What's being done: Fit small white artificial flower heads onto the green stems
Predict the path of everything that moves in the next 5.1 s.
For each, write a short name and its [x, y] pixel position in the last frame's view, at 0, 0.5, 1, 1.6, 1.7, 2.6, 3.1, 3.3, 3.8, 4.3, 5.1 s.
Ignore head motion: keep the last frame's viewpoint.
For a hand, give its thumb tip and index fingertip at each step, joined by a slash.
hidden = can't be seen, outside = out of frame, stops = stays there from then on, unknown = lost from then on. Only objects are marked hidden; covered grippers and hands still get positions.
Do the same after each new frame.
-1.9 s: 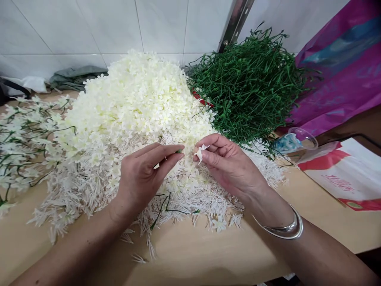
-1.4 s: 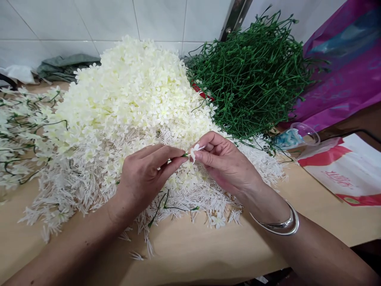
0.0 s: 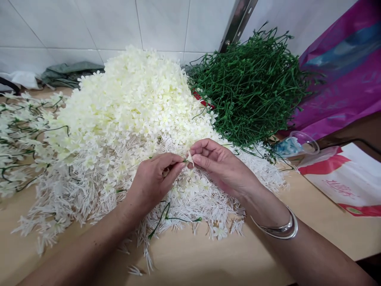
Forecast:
right hand: [190, 163]/[193, 151] [189, 161]/[191, 155] [185, 158]/[192, 156] [191, 161]/[194, 163] [190, 161]/[193, 164] [194, 160]/[194, 163] [192, 161]/[191, 164] [193, 159]/[195, 160] [191, 162]/[191, 165] [191, 163]/[191, 166] [190, 161]/[192, 162]

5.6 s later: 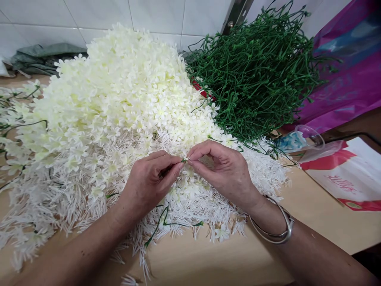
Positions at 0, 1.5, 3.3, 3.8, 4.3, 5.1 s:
green branched stem with white blossoms: [183, 161] [180, 158] outside hidden hidden hidden
small white flower head: [186, 159] [182, 155] outside hidden hidden hidden
green forked stem: [164, 222] [164, 222] [164, 222] [164, 222] [164, 222] [161, 181]
left hand: [180, 164]/[184, 167] [177, 161]/[179, 163] outside unknown
right hand: [190, 159]/[193, 165] [186, 160]/[189, 162] [192, 158]/[183, 158] [186, 180]/[172, 182] [188, 285]/[168, 273] [190, 206]/[185, 166]

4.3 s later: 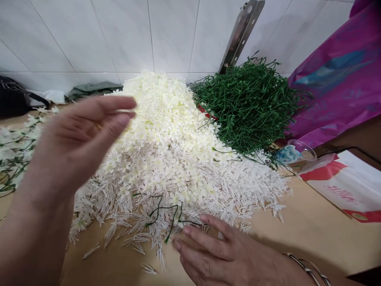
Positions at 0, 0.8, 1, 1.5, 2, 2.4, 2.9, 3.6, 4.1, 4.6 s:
thin green branched stem: [224, 152] [224, 152] [223, 149] [246, 154] [170, 185] [158, 185] [170, 188] [172, 194] [167, 196] [165, 198]
small white flower head: hidden hidden hidden hidden hidden hidden [197, 157] [178, 182] [159, 172] [147, 161]
green forked stem: [177, 214] [173, 185] [172, 180] [183, 196] [163, 187] stops
left hand: [154, 137]/[158, 117] [196, 217]/[206, 205] [196, 216]/[203, 207] [188, 213]/[191, 213] [170, 191]/[175, 192] [157, 174]/[165, 172] [172, 180]/[178, 185] [181, 183]/[177, 182] [166, 169]/[160, 169] [149, 158]/[146, 161]
right hand: [200, 267]/[182, 260] [200, 204]/[194, 171] [228, 160]/[224, 151] [249, 150]/[245, 150] [176, 187]/[175, 192] [197, 160]/[194, 161] [200, 161]/[198, 163] [183, 180]/[182, 180] [167, 200]/[172, 185] [171, 203]/[174, 192]

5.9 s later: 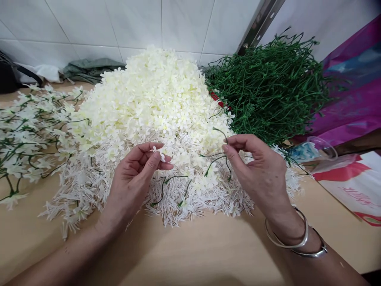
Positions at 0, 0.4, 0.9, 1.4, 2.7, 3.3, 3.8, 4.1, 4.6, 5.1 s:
thin green branched stem: [222, 156] [213, 162] [195, 176] [209, 160] hidden [217, 163] [217, 163] [217, 163] [221, 154] [197, 148]
small white flower head: [159, 153] [170, 159] [171, 160] [158, 156] [182, 159] [194, 165] [248, 125] [242, 127] [253, 119] [231, 135]
left hand: [161, 150]/[161, 146] [172, 157]/[171, 158] [174, 158]/[171, 154] [169, 155]/[160, 158] [192, 166]/[185, 157] [190, 175]/[196, 162] [190, 184]/[195, 166] [204, 165]/[206, 163] [217, 161]/[215, 166] [201, 154]/[199, 160]
right hand: [227, 144]/[226, 144] [215, 156]/[216, 153] [197, 176]/[192, 171] [211, 152]/[205, 151] [195, 161]/[191, 166] [192, 163]/[195, 157] [233, 126]/[246, 133] [234, 125]/[246, 130] [245, 118]/[253, 121] [227, 136]/[226, 137]

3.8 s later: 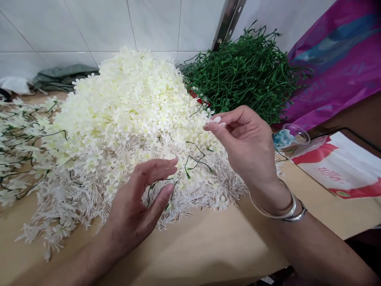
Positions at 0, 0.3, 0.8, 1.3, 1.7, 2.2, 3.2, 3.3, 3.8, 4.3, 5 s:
thin green branched stem: [197, 160] [197, 160] [202, 151] [170, 150] [177, 157] [177, 158] [180, 163] [180, 163] [176, 159] stops
small white flower head: [217, 122] [214, 124] [224, 115] [202, 134] [192, 146] [192, 152] [188, 156] [187, 155] [180, 152] [180, 155] [176, 154]
left hand: [169, 186]/[171, 168] [183, 165]/[186, 162] [199, 159]/[198, 164] [175, 156]/[174, 161] [176, 156]/[175, 173] [176, 161]/[181, 168] [175, 166]/[180, 169] [174, 165]/[179, 168] [174, 161]/[177, 165] [174, 159]/[178, 165] [172, 157]/[175, 165]
right hand: [203, 124]/[216, 130] [206, 122]/[218, 126] [217, 115]/[224, 117] [195, 136]/[199, 136] [187, 148]/[188, 150] [191, 151]/[188, 151] [184, 157]/[185, 159] [182, 157]/[184, 159] [176, 151]/[179, 155] [177, 154]/[182, 157] [173, 153]/[178, 155]

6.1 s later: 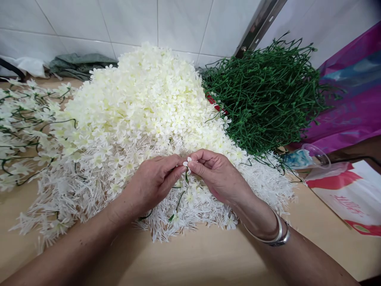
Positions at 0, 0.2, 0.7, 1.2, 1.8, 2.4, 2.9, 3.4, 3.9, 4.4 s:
thin green branched stem: [185, 170] [184, 169] [188, 172] [140, 126] [118, 138] [150, 152] [173, 162] [165, 161] stops
small white flower head: hidden hidden hidden hidden hidden [195, 158] [195, 168] [184, 157] [169, 143] [170, 145]
left hand: [184, 167]/[180, 178] [184, 166]/[183, 175] [186, 165]/[188, 171] [150, 131]/[137, 93] [155, 142]/[166, 131] [162, 148]/[175, 149] [184, 165]/[190, 154] [181, 157]/[181, 155] [175, 143]/[168, 144] [177, 146]/[169, 151]
right hand: [186, 164]/[191, 165] [186, 161]/[191, 165] [196, 162]/[196, 161] [201, 161]/[202, 165] [226, 146]/[209, 142] [199, 155]/[196, 156] [195, 161]/[194, 161] [194, 160]/[197, 161] [188, 172]/[194, 176] [200, 154]/[205, 154]

